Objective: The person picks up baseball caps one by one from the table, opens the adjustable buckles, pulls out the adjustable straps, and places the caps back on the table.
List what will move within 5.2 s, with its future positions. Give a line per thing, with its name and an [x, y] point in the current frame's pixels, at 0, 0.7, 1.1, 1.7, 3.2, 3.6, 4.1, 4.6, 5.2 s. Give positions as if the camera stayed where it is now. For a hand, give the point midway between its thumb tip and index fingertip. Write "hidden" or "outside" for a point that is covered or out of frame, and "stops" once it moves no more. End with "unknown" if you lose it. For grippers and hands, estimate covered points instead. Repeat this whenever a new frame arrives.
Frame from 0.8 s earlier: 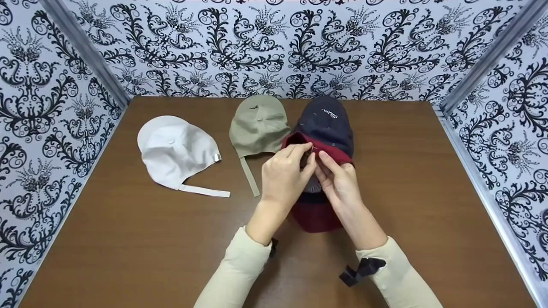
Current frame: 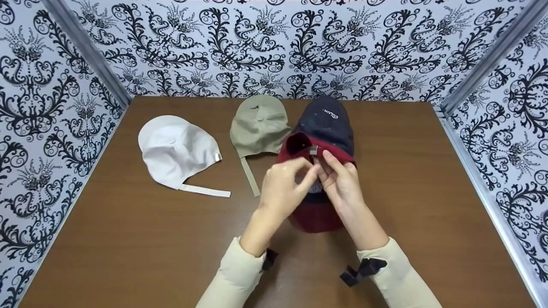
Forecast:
left hand: [318, 172] [311, 158] [299, 149] [298, 151] [293, 155] [292, 155] [286, 154] [284, 153] [278, 155]
right hand: [326, 152] [327, 150] [339, 147] [328, 151] [328, 157] [327, 156] [331, 154] stops

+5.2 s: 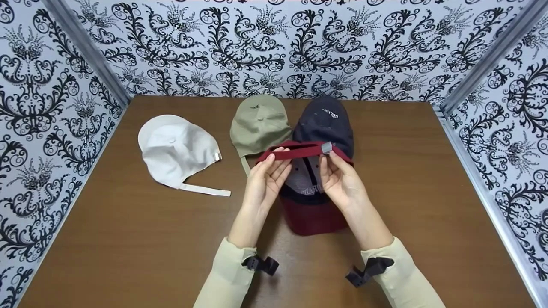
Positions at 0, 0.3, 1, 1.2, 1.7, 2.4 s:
dark red baseball cap: [308, 186] [308, 186] [309, 185] [310, 185] [312, 184] [318, 151]
left hand: [278, 154] [278, 154] [276, 156] [275, 156] [277, 157] [283, 179]
right hand: [332, 153] [333, 153] [334, 153] [334, 152] [337, 151] [352, 164]

